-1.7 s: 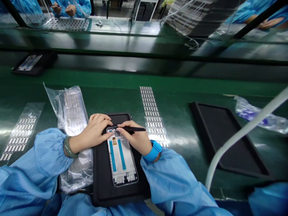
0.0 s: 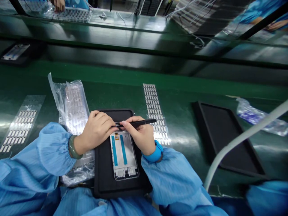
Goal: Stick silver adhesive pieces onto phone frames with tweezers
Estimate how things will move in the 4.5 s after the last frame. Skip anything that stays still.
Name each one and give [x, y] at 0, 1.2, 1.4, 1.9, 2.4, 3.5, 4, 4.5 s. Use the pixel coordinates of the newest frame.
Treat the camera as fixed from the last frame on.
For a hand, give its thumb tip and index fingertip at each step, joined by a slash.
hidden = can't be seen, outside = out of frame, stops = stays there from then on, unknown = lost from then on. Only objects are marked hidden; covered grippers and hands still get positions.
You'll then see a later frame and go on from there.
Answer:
phone frame with blue strips: [123, 152] [123, 150] [124, 151] [128, 153] [128, 153] hidden [123, 120] [129, 147]
black tweezers: [137, 123] [138, 130] [140, 120] [140, 123] [143, 127] hidden hidden hidden
left hand: [118, 128]/[114, 126] [117, 131]/[114, 122] [118, 133]/[113, 121] [124, 133]/[122, 124] [124, 133]/[121, 124] unknown
right hand: [123, 121]/[125, 123] [123, 127]/[124, 126] [129, 118]/[131, 118] [129, 123]/[130, 122] [130, 126]/[132, 124] unknown

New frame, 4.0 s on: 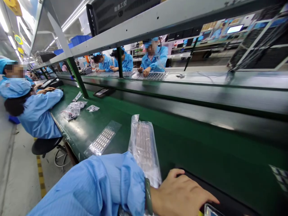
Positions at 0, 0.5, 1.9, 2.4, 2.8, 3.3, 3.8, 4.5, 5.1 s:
phone frame with blue strips: [214, 211] outside outside outside outside outside outside outside outside
left hand: outside/[218, 207] outside outside outside outside outside outside outside outside

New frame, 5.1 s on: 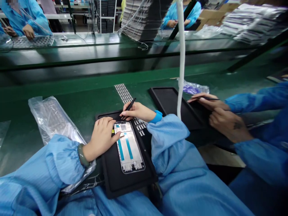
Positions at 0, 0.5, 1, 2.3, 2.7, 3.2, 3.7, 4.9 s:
black tweezers: [129, 108] [131, 114] [131, 115] [134, 118] [130, 118] [133, 124] [136, 118] [128, 120]
left hand: [119, 132]/[116, 122] [119, 132]/[116, 122] [119, 132]/[116, 122] [118, 130]/[117, 125] [118, 130]/[117, 125] [117, 126]/[116, 125] [114, 123]/[116, 123] [122, 135]/[120, 131]
right hand: [121, 113]/[124, 111] [123, 118]/[126, 116] [122, 119]/[125, 118] [124, 120]/[127, 119] [121, 118]/[125, 119] [122, 123]/[123, 122] [126, 118]/[130, 117] [122, 121]/[122, 120]

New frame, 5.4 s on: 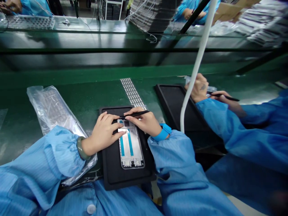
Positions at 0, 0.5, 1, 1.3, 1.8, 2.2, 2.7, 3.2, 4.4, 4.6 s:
black tray: [127, 148] [127, 148] [127, 148] [127, 148] [127, 148] [127, 148] [118, 149] [117, 152] stops
phone frame with blue strips: [130, 143] [130, 143] [130, 142] [130, 142] [127, 141] [127, 141] [120, 141] [120, 142] [123, 154] [123, 155]
black tweezers: [135, 115] [134, 113] [147, 132] [146, 132] [147, 132] [146, 132] [149, 132] [145, 140] [152, 122] [129, 120]
left hand: [124, 132]/[123, 127] [124, 132]/[122, 127] [124, 131]/[120, 113] [122, 129]/[118, 113] [119, 128]/[116, 116] [117, 128]/[116, 116] [110, 129]/[110, 116] [109, 129]/[109, 118] [112, 132]/[111, 128] [113, 136]/[110, 132]
right hand: [127, 117]/[127, 114] [128, 115]/[128, 114] [141, 130]/[144, 128] [138, 130]/[141, 130] [141, 129]/[140, 131] [141, 129]/[140, 131] [145, 131]/[144, 129] [138, 136]/[138, 136] [146, 117]/[139, 120] [120, 124]/[123, 120]

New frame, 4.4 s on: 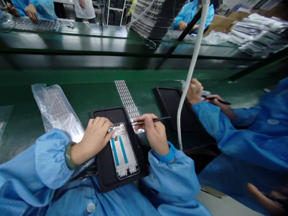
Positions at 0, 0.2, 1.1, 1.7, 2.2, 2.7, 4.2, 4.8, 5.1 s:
black tweezers: [152, 121] [130, 119] [127, 123] [127, 123] [127, 124] [128, 126] [128, 124] stops
right hand: [146, 116]/[139, 119] [121, 122]/[124, 119] [117, 125]/[118, 123] [118, 127]/[120, 124] [118, 127]/[119, 124] [118, 128]/[120, 126] [119, 127]/[120, 124] stops

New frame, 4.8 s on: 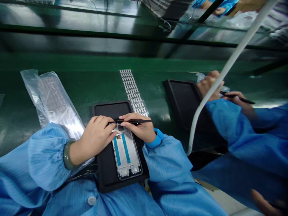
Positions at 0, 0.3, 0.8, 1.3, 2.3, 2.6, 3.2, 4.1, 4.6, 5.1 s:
black tweezers: [133, 121] [133, 121] [133, 120] [131, 117] [131, 118] [129, 116] [180, 124] [160, 136] [163, 136] [158, 133]
left hand: [116, 131]/[116, 126] [116, 131]/[116, 125] [116, 132]/[116, 124] [116, 131]/[116, 127] [116, 131]/[115, 126] [116, 131]/[115, 126] [116, 131]/[116, 121] [141, 136]/[139, 135] [141, 136]/[140, 135] [141, 136]/[141, 134]
right hand: [122, 124]/[124, 121] [122, 123]/[124, 120] [122, 121]/[125, 120] [120, 119]/[121, 118] [120, 119]/[122, 118] [120, 118]/[122, 117] [181, 118]/[171, 118] [153, 133]/[151, 132] [153, 131]/[154, 131] [149, 131]/[150, 131]

